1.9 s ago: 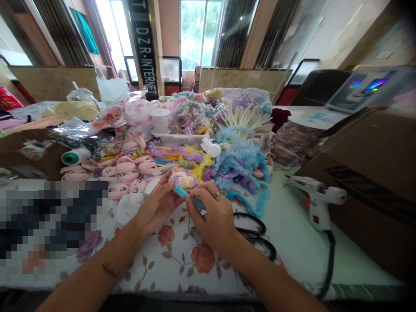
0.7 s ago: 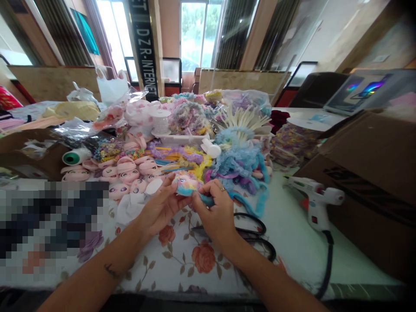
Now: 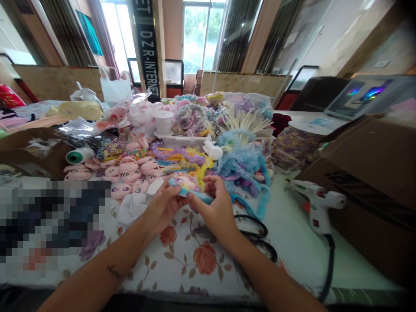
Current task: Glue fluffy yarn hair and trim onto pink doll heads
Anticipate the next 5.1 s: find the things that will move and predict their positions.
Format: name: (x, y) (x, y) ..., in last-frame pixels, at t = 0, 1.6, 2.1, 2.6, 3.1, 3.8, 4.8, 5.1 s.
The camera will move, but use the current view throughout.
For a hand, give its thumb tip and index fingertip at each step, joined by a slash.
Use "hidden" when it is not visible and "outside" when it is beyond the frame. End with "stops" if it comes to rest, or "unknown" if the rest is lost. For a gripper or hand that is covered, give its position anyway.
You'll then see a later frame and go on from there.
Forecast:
pink doll head with pastel yarn hair: (187, 184) (180, 179) (179, 179) (179, 181) (188, 186) (194, 188) (194, 191) (194, 192)
long blue fluffy yarn strand: (205, 198) (220, 200) (220, 201) (202, 200) (209, 201) (211, 202) (211, 205) (242, 205)
left hand: (181, 185)/(181, 178) (177, 184)/(179, 174) (178, 184)/(179, 175) (179, 186)/(180, 179) (187, 197)/(185, 175) (191, 198)/(188, 178) (181, 183)/(184, 180) (179, 183)/(184, 180)

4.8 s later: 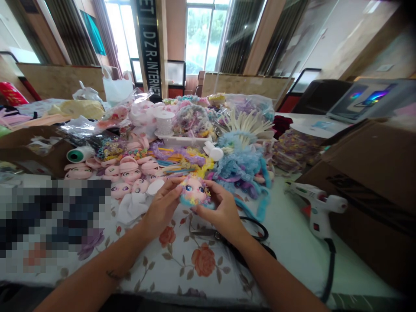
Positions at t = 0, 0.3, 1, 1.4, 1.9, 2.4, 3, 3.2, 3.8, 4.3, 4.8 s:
pink doll head with pastel yarn hair: (194, 192) (194, 193) (192, 186) (194, 189) (191, 193) (193, 187) (193, 191) (191, 192) (193, 189) (194, 188) (186, 180)
long blue fluffy yarn strand: (211, 206) (242, 207) (238, 204) (239, 204) (239, 204) (237, 204) (238, 204) (238, 204) (239, 205) (244, 207) (211, 198)
left hand: (181, 184)/(184, 181) (179, 184)/(184, 181) (192, 197)/(182, 181) (184, 188)/(181, 184) (180, 184)/(178, 181) (184, 187)/(184, 178) (183, 185)/(181, 182) (181, 182)/(180, 183) (177, 178)/(183, 179) (195, 199)/(192, 179) (184, 187)/(177, 172)
right hand: (193, 205)/(197, 183) (193, 206)/(197, 184) (192, 196)/(196, 186) (191, 199)/(197, 188) (190, 206)/(197, 187) (192, 196)/(197, 190) (189, 202)/(197, 192) (189, 204)/(197, 192) (191, 197)/(199, 191) (195, 198)/(197, 182) (200, 196)/(200, 198)

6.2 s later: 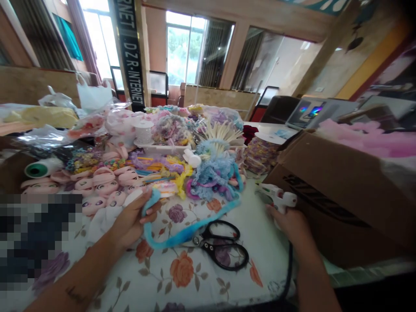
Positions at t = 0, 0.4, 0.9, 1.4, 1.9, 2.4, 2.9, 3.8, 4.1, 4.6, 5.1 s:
long blue fluffy yarn strand: (182, 236) (176, 238) (167, 241) (167, 242) (167, 242) stops
white hot glue gun: (278, 198) (248, 227) (198, 234) (194, 234) (194, 232) (199, 231) (197, 231) (195, 232) (200, 233) stops
left hand: (154, 190)/(149, 204) (155, 191)/(149, 203) (155, 193)/(147, 199) (155, 195)/(149, 198) (156, 195)/(148, 198) (155, 194)/(148, 196) (156, 195)/(152, 195) (155, 194)/(150, 197) (154, 192)/(145, 197) stops
right hand: (268, 206)/(273, 215) (220, 231)/(219, 234) (180, 244)/(178, 262) (179, 240)/(180, 260) (179, 239)/(180, 269) (182, 238)/(185, 269) unknown

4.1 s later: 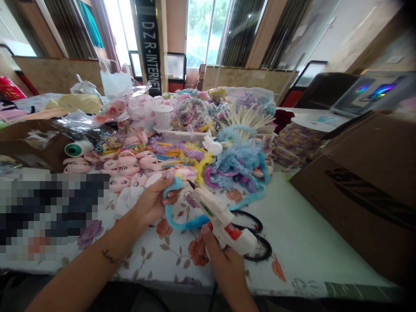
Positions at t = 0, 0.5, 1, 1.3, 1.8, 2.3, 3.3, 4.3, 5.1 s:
long blue fluffy yarn strand: (190, 224) (191, 225) (191, 225) (192, 224) (192, 224) (192, 224) (199, 223) (202, 221) (193, 224)
white hot glue gun: (224, 221) (221, 221) (223, 221) (228, 220) (226, 221) (225, 221) (271, 223) (313, 192) (313, 192)
left hand: (176, 177)/(167, 181) (177, 178)/(170, 183) (176, 177)/(169, 183) (176, 177)/(169, 182) (177, 177)/(169, 182) (176, 176)/(169, 183) (168, 173)/(169, 183) (171, 174)/(174, 175) (171, 170)/(172, 168)
right hand: (202, 226)/(205, 254) (202, 225)/(202, 253) (204, 224)/(205, 253) (205, 223)/(205, 251) (204, 224)/(205, 253) (205, 225)/(205, 255) (247, 219)/(242, 215) (263, 202)/(261, 206) (185, 189)/(187, 178)

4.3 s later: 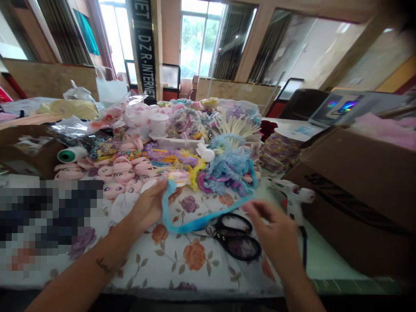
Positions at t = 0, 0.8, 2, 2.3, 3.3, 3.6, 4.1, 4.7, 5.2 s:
long blue fluffy yarn strand: (196, 224) (188, 228) stops
left hand: (167, 180)/(170, 180) (168, 176)/(168, 173) (165, 179)/(170, 176) (165, 180)/(170, 175) (166, 178)/(173, 173) (167, 178)/(174, 175) (168, 177)/(175, 175) (173, 184)/(174, 182) (180, 189)/(179, 174)
right hand: (252, 205)/(250, 209) (181, 194)/(183, 184) (183, 195)/(185, 203) (186, 194)/(188, 202) (187, 192)/(188, 202) (186, 189)/(190, 200) (185, 188)/(188, 197) (178, 190)/(186, 190) (182, 194)/(183, 184)

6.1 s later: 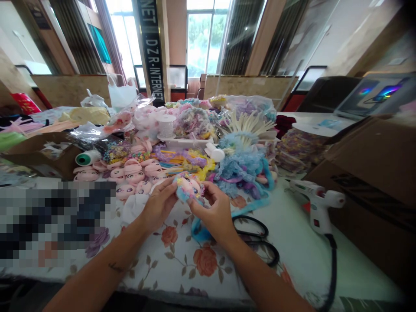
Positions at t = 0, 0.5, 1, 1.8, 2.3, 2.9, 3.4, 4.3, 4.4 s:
pink doll head with pastel yarn hair: (190, 189) (184, 192) (188, 186) (188, 188) (188, 189) (188, 191) (191, 188) (202, 180) (200, 182)
left hand: (178, 182)/(184, 174) (175, 179)/(183, 175) (186, 192)/(188, 181) (177, 181)/(184, 174) (174, 181)/(179, 176) (172, 183)/(180, 177) (186, 194)/(186, 174) (202, 182)/(196, 168) (192, 176)/(191, 170)
right hand: (190, 199)/(194, 187) (186, 206)/(192, 187) (189, 198)/(192, 185) (188, 198)/(192, 187) (185, 201)/(190, 189) (185, 202)/(194, 194) (188, 197)/(197, 189) (202, 187)/(208, 182) (199, 191)/(207, 186)

